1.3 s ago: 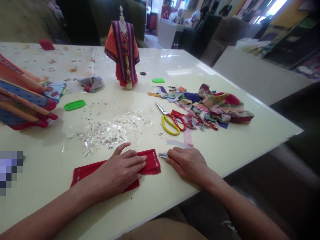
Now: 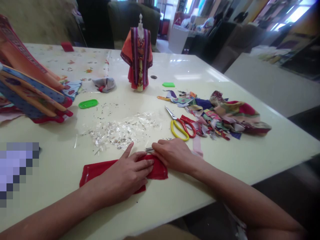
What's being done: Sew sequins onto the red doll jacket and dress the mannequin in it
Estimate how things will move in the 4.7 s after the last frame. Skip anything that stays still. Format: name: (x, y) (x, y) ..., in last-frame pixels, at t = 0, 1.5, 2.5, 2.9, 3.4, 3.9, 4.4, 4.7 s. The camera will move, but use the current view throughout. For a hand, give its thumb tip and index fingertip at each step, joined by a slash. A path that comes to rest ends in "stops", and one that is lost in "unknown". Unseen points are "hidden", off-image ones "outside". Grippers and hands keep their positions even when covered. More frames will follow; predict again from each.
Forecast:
small metal thread snips: (151, 151) (156, 127) (165, 125) (164, 128) (163, 129) (165, 127) (168, 123) (168, 122)
left hand: (148, 180)/(153, 174) (144, 174)/(153, 176) (135, 148)/(143, 143) (136, 149)/(143, 145) (136, 149)/(144, 143) (136, 151)/(144, 146) (136, 151)/(144, 145) (134, 148)/(141, 141)
right hand: (154, 151)/(158, 152) (157, 129)/(162, 130) (167, 126)/(172, 129) (166, 129)/(170, 131) (165, 131)/(168, 131) (167, 127)/(169, 129) (170, 122)/(173, 127) (170, 122)/(173, 127)

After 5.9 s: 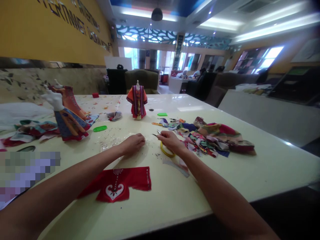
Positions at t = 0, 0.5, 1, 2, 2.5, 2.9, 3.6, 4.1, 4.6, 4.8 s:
small metal thread snips: (157, 136) (155, 135) (154, 135) (144, 146) (140, 152) (139, 153) (139, 154) (147, 158) (154, 174) (154, 175)
small clear strip of sequins: hidden (146, 137) (145, 138) (131, 147) (132, 151) (132, 152) (132, 154) (133, 159) hidden hidden
left hand: (144, 142)/(145, 145) (146, 139)/(146, 139) (146, 138)/(144, 139) (131, 146)/(131, 148) (132, 152)/(131, 155) (132, 153)/(131, 157) (134, 154)/(132, 158) (133, 158)/(133, 162) (137, 177)/(138, 182) (137, 177)/(140, 181)
right hand: (157, 136)/(162, 140) (157, 135)/(160, 139) (156, 136)/(158, 139) (145, 150)/(149, 150) (142, 155)/(145, 157) (141, 156)/(144, 158) (140, 157)/(144, 159) (149, 160)/(155, 163) (157, 176)/(162, 181) (156, 176)/(161, 181)

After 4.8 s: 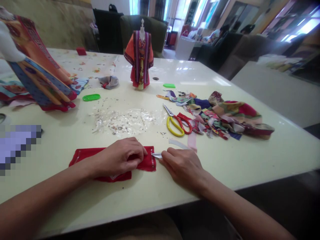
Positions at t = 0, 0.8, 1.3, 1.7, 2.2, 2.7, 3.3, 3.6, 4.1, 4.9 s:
small metal thread snips: (158, 156) (159, 157) (165, 156) (161, 165) (167, 165) (163, 159) (153, 157) stops
left hand: (140, 160)/(143, 164) (143, 165)/(143, 168) (142, 166)/(144, 170) (142, 163)/(144, 168) (139, 163)/(138, 169) (146, 154)/(144, 157) stops
right hand: (162, 158)/(167, 162) (162, 158)/(166, 162) (168, 160)/(173, 164) (165, 169)/(169, 171) (171, 168)/(175, 171) (166, 165)/(167, 164) (158, 163)/(158, 158) (160, 161)/(158, 157) (158, 162)/(158, 156) (157, 162)/(158, 162)

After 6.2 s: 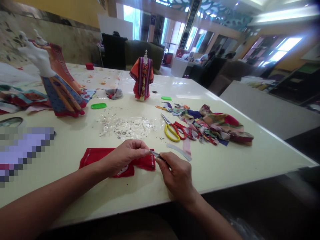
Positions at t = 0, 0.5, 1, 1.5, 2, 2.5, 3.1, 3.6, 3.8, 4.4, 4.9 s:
small metal thread snips: (158, 155) (162, 157) (159, 158) (161, 159) (162, 161) (159, 161) (158, 162) (163, 162) (160, 169) (163, 167) (170, 163)
small clear strip of sequins: (150, 151) (151, 154) (152, 155) (151, 158) hidden hidden hidden hidden hidden hidden hidden
left hand: (152, 152)/(147, 154) (153, 154)/(148, 156) (154, 155)/(150, 157) (153, 159)/(149, 161) (146, 159)/(146, 163) (146, 161)/(148, 165) (147, 163)/(149, 167) (148, 167)/(148, 171) (147, 166)/(149, 171) (144, 162)/(143, 168) (147, 157)/(148, 160)
right hand: (160, 160)/(157, 161) (164, 162)/(163, 162) (161, 163)/(160, 164) (163, 163)/(162, 162) (165, 164)/(168, 168) (165, 164)/(166, 168) (164, 165)/(165, 168) (166, 165)/(169, 170) (164, 171)/(168, 175) (167, 172)/(170, 174) (172, 168)/(175, 171)

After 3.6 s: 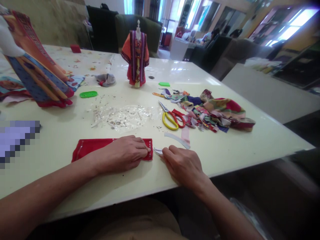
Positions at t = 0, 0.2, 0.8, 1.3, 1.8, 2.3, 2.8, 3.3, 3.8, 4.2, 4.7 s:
small metal thread snips: (159, 152) (157, 159) (160, 157) (167, 153) (157, 148) (154, 148) (156, 148) (161, 146) (158, 150) stops
left hand: (143, 158)/(144, 162) (142, 157)/(145, 162) (139, 153)/(138, 160) (142, 148)/(143, 151) (145, 143)/(143, 146) (147, 144)/(144, 147) (146, 144)/(144, 147) (146, 146)/(144, 149) (143, 154)/(146, 158) stops
right hand: (163, 155)/(166, 159) (161, 161)/(165, 164) (164, 162)/(168, 164) (169, 158)/(172, 160) (158, 153)/(158, 154) (157, 153)/(157, 154) (156, 153)/(155, 155) (162, 149)/(162, 151) (163, 153)/(165, 157) stops

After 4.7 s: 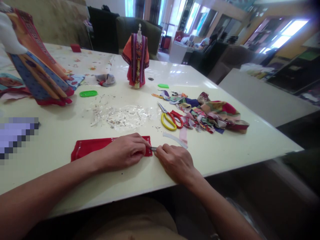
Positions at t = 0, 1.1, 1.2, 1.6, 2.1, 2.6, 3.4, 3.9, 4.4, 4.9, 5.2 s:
small metal thread snips: (154, 149) (161, 156) (165, 154) (161, 148) (152, 145) stops
left hand: (144, 153)/(146, 158) (141, 153)/(140, 159) (142, 153)/(140, 159) (145, 141)/(143, 146) (145, 141)/(143, 144) (148, 141)/(142, 144) (147, 141)/(143, 145) (147, 140)/(143, 145) (146, 141)/(143, 145) (147, 142)/(143, 146) (148, 144)/(143, 147)
right hand: (161, 152)/(161, 155) (164, 159)/(168, 161) (167, 158)/(171, 161) (163, 153)/(163, 153) (154, 151)/(153, 146) (152, 150)/(152, 145) (153, 150)/(152, 149) (153, 149)/(153, 150) (153, 149)/(154, 151) (153, 150)/(152, 153) (153, 150)/(154, 156)

